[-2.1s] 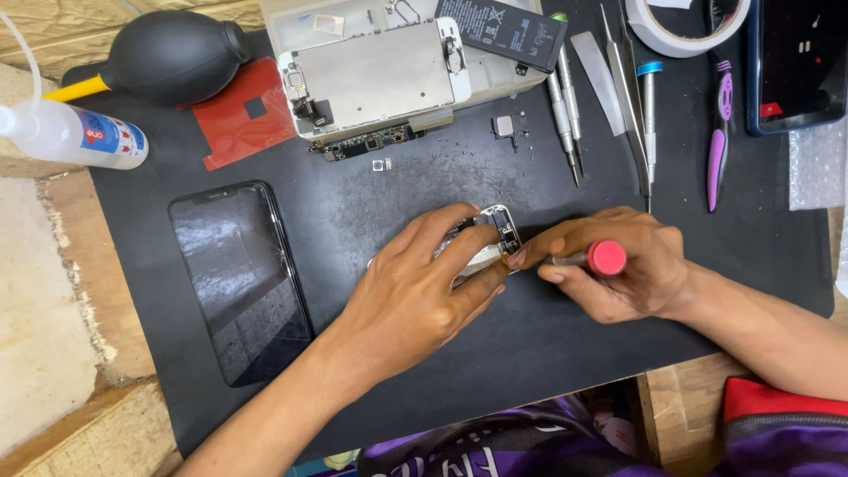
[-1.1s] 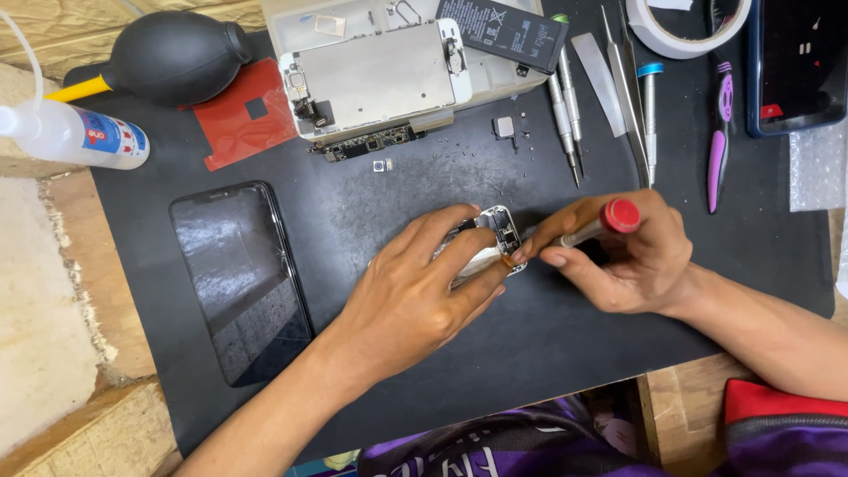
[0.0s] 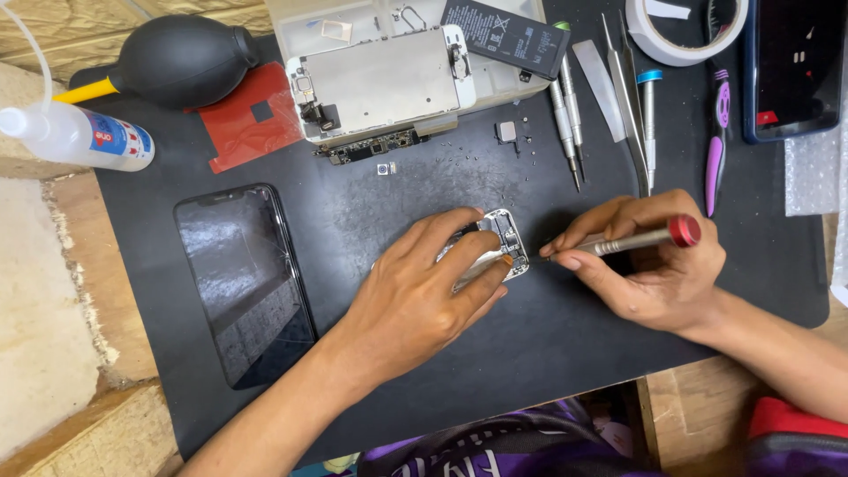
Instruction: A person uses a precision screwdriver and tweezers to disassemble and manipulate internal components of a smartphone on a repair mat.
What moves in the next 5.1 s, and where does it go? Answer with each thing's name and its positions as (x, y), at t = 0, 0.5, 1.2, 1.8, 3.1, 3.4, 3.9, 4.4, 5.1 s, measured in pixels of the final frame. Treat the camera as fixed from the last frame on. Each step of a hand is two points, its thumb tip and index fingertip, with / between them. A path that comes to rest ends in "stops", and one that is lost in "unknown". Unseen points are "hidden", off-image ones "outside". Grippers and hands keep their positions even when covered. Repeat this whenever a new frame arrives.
red-capped precision screwdriver: (620, 245) (633, 242) (637, 246) (631, 269) (627, 268) (633, 245) (635, 253) (622, 255) (619, 255)
left hand: (507, 279)/(499, 265) (508, 280)/(504, 262) (509, 272)/(512, 265) (510, 275)/(506, 265) (509, 277)/(506, 265) (508, 279)/(507, 265) (510, 275)/(508, 266) (511, 279)/(508, 253) (516, 278)/(509, 247)
right hand: (566, 256)/(616, 233) (582, 250)/(630, 232) (585, 255)/(638, 233) (569, 274)/(628, 262) (565, 278)/(622, 273) (576, 260)/(628, 237) (576, 262)/(633, 243) (563, 269)/(617, 246) (562, 276)/(616, 246)

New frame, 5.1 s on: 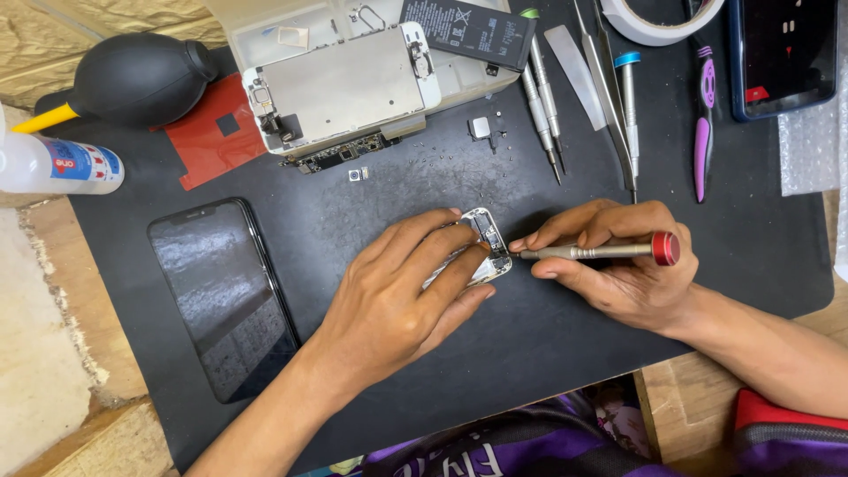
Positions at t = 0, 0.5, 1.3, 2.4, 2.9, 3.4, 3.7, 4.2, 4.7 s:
opened white phone housing: (445, 261) (445, 263) (451, 263) (468, 256) (459, 257) (452, 259) (450, 260) (456, 255) (465, 255)
left hand: (492, 280)/(482, 249) (480, 250)/(492, 244) (485, 255)/(489, 250) (494, 243)/(493, 236) (490, 247)/(486, 237) (487, 243)/(484, 240) (483, 242)/(483, 242) (487, 237)/(498, 238) (495, 239)/(496, 245)
right hand: (541, 275)/(592, 243) (539, 278)/(590, 246) (547, 269)/(599, 235) (545, 278)/(585, 242) (539, 279)/(581, 265) (547, 272)/(595, 252) (554, 266)/(597, 240) (539, 283)/(591, 279) (546, 273)/(595, 272)

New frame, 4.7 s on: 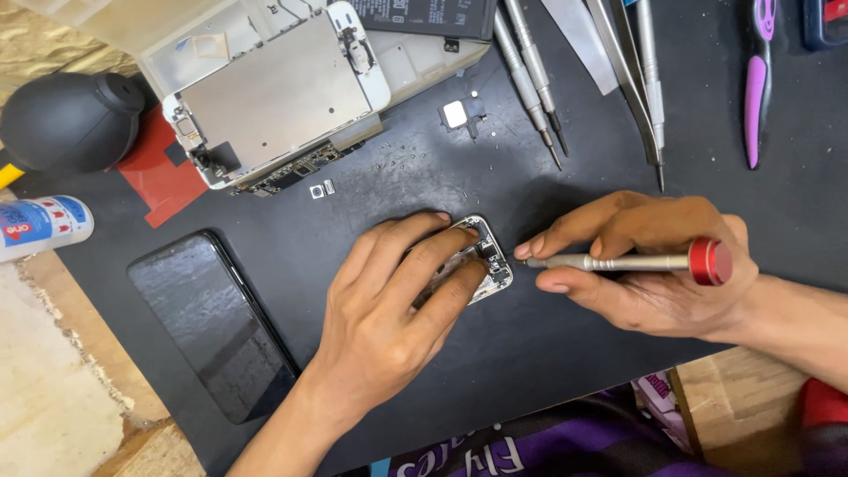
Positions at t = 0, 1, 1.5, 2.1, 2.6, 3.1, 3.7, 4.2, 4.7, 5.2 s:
red-capped precision screwdriver: (623, 264) (605, 274) (602, 278) (601, 279) (601, 279) (600, 280) (601, 279) (603, 277) (611, 271) (613, 269)
opened white phone housing: (443, 280) (461, 273) (461, 272) (456, 272) (456, 273) (457, 273) (457, 272) (454, 273) (449, 277) (440, 280)
right hand: (543, 290)/(604, 284) (530, 306)/(573, 277) (530, 308)/(567, 279) (531, 308)/(567, 280) (531, 307)/(565, 285) (530, 308)/(566, 286) (532, 308)/(568, 288) (530, 307)/(575, 279) (535, 308)/(579, 276) (537, 303)/(585, 293)

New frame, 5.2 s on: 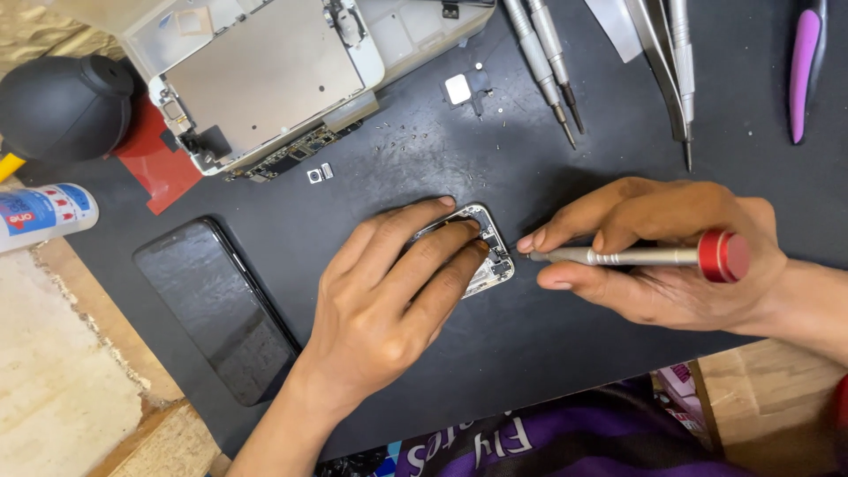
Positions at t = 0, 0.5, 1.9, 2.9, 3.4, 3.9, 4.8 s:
red-capped precision screwdriver: (631, 257) (621, 264) (638, 249) (655, 225) (673, 187) (586, 279) (548, 294)
opened white phone housing: (441, 269) (437, 271) (434, 274) (414, 274) (405, 286) (416, 277) (416, 277)
left hand: (476, 250)/(480, 248) (473, 252)/(474, 251) (476, 251)/(479, 250) (465, 255)/(466, 261) (460, 278)/(450, 276) (485, 298)/(460, 268) (487, 298)/(462, 267)
right hand: (546, 293)/(599, 283) (544, 308)/(586, 289) (563, 286)/(600, 242) (585, 254)/(644, 204) (608, 212)/(683, 155) (660, 262)/(525, 267) (519, 286)/(564, 308)

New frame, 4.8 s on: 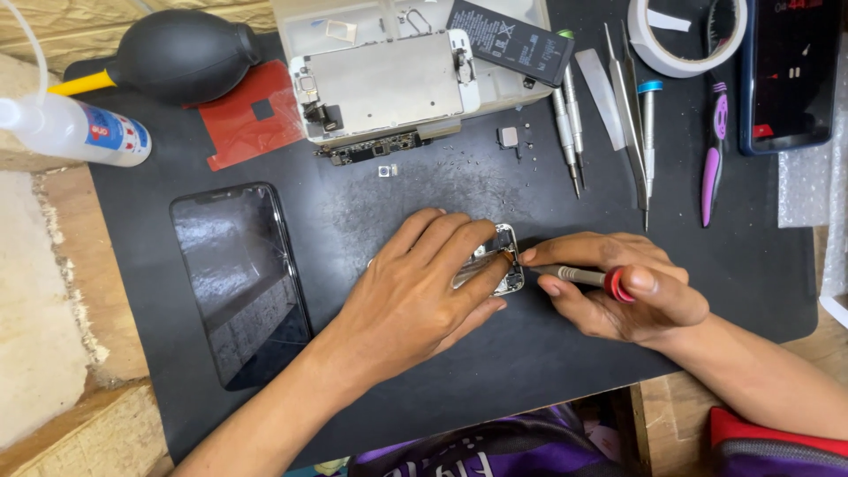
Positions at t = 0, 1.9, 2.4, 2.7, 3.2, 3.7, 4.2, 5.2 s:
red-capped precision screwdriver: (579, 276) (602, 248) (590, 243) (602, 241) (636, 201) (630, 203) (629, 202) (632, 221)
opened white phone housing: (453, 268) (453, 269) (449, 268) (446, 268) (440, 271) (435, 273) (438, 272) (464, 282)
left hand: (506, 295)/(502, 258) (504, 294)/(502, 257) (498, 293)/(492, 259) (497, 296)/(486, 260) (461, 282)/(480, 238) (483, 261)/(480, 256) (458, 263)/(478, 253) (467, 245)/(475, 246)
right hand: (540, 283)/(611, 268) (560, 257)/(617, 225) (566, 241)/(645, 255) (577, 233)/(657, 242) (601, 200)/(715, 173) (595, 202)/(698, 172) (595, 201)/(700, 172) (585, 222)/(706, 194)

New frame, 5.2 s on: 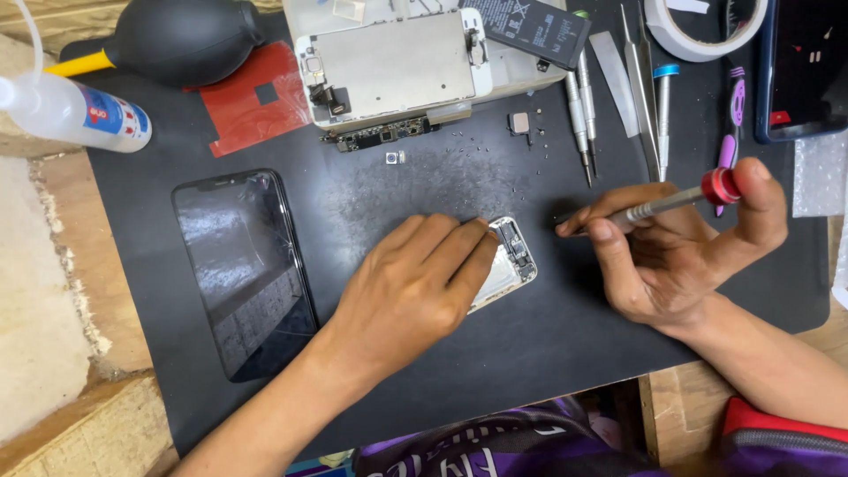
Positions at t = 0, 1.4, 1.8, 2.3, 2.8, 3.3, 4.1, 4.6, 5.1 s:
red-capped precision screwdriver: (649, 209) (543, 270) (540, 277) (539, 277) (541, 284) (534, 294) (550, 280) (549, 284) (542, 286)
opened white phone housing: (473, 273) (474, 307) (477, 308) (491, 317) (506, 318) stops
left hand: (476, 235)/(484, 236) (484, 254)/(487, 253) (491, 259)/(489, 256) (475, 261)/(479, 258) (491, 275)/(484, 264) (486, 269)/(484, 260) (485, 251)/(488, 254) (495, 258)/(488, 257) (494, 258)/(487, 257)
right hand: (598, 211)/(732, 180) (511, 279)/(531, 253) (510, 284)/(530, 252) (511, 277)/(524, 248) (510, 273)/(527, 246) (510, 265)/(519, 242) (505, 276)/(531, 248) (505, 273)/(528, 247) (511, 268)/(524, 243)

